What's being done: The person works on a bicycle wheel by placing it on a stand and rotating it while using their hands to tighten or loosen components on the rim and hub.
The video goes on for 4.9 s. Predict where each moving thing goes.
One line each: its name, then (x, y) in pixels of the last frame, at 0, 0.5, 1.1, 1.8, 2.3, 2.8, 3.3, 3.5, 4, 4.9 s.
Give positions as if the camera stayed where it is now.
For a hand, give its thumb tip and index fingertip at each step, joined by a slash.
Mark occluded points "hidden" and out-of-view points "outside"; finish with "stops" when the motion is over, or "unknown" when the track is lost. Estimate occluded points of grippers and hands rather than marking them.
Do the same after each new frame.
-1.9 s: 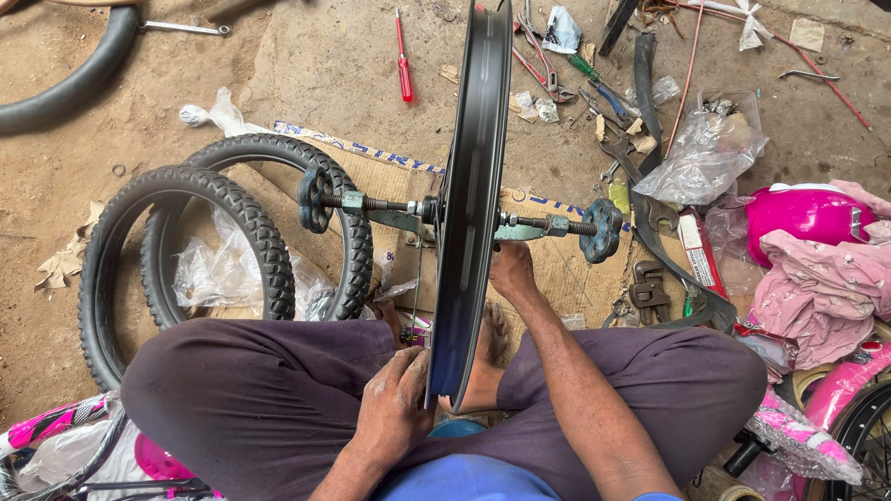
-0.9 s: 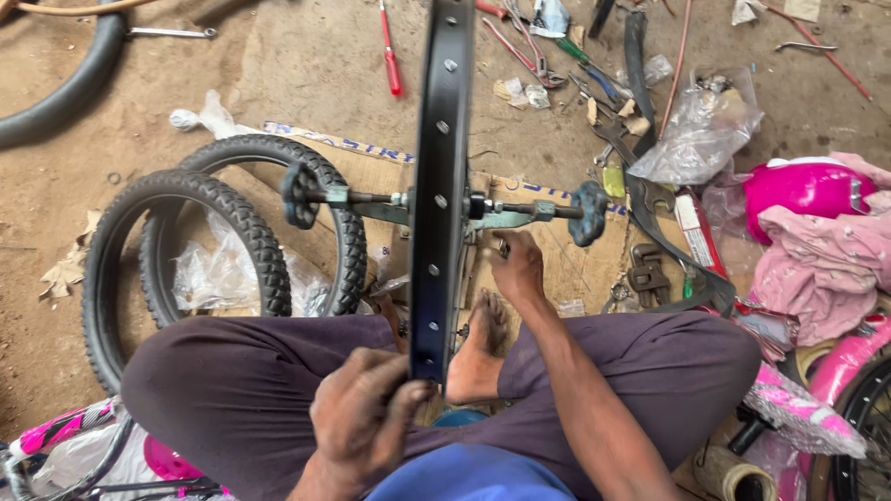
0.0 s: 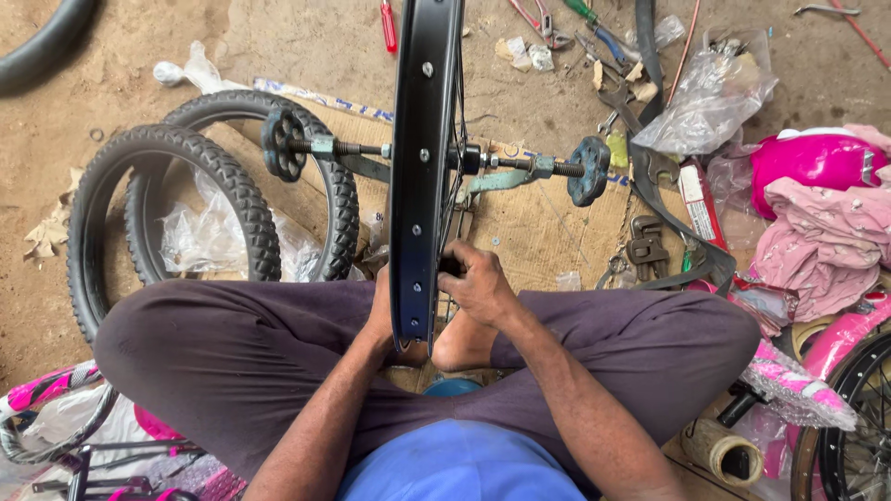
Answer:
small round metal spoke wrench: (450, 266) (453, 269) hidden hidden hidden (482, 295) (460, 269) (456, 267) (456, 266) (462, 287)
left hand: (434, 276)/(430, 279) (447, 283)/(430, 275) (427, 270)/(419, 275) (434, 261)/(429, 256) (435, 262)/(429, 267) (419, 276)/(428, 271) (431, 286)/(429, 275) (427, 290)/(421, 280) (442, 274)/(415, 288) (444, 275)/(417, 278)
right hand: (436, 278)/(442, 268) (452, 267)/(447, 253) (479, 299)/(468, 295) (432, 306)/(423, 301) (434, 302)/(430, 296) (482, 289)/(470, 275) (463, 276)/(458, 257) (443, 277)/(439, 265) (456, 264)/(448, 257) (446, 302)/(447, 278)

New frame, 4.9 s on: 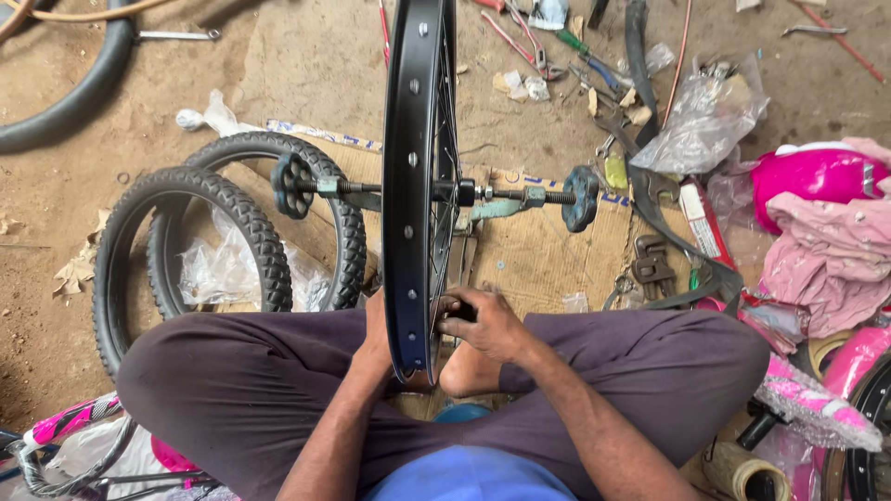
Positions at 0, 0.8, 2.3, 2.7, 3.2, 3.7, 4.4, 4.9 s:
black spoked bicycle wheel: (419, 188) (412, 179) (465, 197) stops
small round metal spoke wrench: (458, 313) (509, 253) (497, 266) (496, 265) (494, 264) (494, 267) hidden hidden
left hand: (441, 302)/(415, 305) (339, 271)/(386, 229) (431, 225)/(421, 212) stops
right hand: (444, 329)/(444, 305) (514, 270)/(509, 235) (493, 270)/(487, 253) (493, 270)/(488, 253) (491, 269)/(486, 254) (489, 271)/(484, 256) (464, 338)/(457, 338) (454, 339)/(460, 344)

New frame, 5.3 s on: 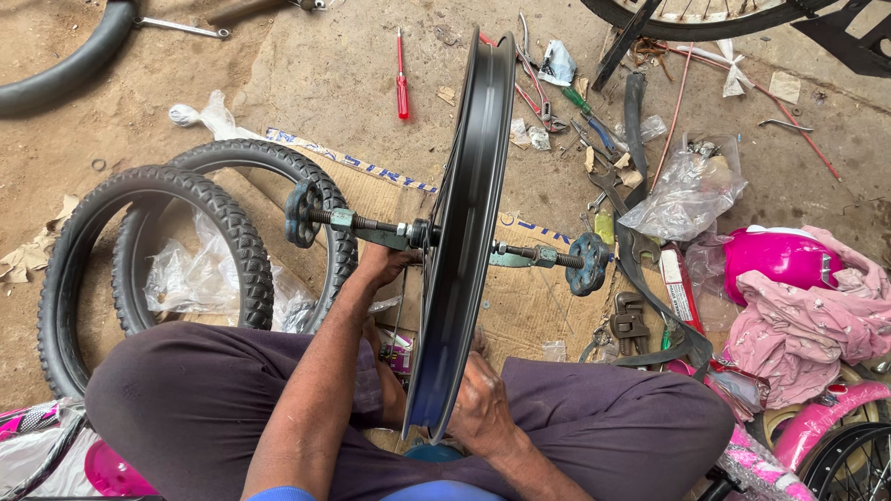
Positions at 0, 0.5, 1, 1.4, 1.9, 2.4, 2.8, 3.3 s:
black spoked bicycle wheel: (464, 234) (463, 233) (460, 234) (457, 231) (446, 219) (440, 220) (446, 211) (439, 213)
small round metal spoke wrench: hidden hidden hidden (453, 407) (461, 325) (450, 347) (449, 358) (445, 347)
left hand: (421, 257)/(415, 246) (421, 257)/(414, 246) (418, 255)/(415, 245) (417, 254)/(411, 243) (417, 333)/(413, 312) (418, 344)/(427, 347) (404, 358)/(423, 349) (413, 359)/(422, 348)
right hand: (437, 379)/(445, 390) (428, 383)/(442, 390) (429, 386)/(426, 380) (417, 452)/(432, 423) (449, 329)/(444, 312) (428, 353)/(436, 345) (442, 367)/(442, 346) (438, 359)/(432, 339)

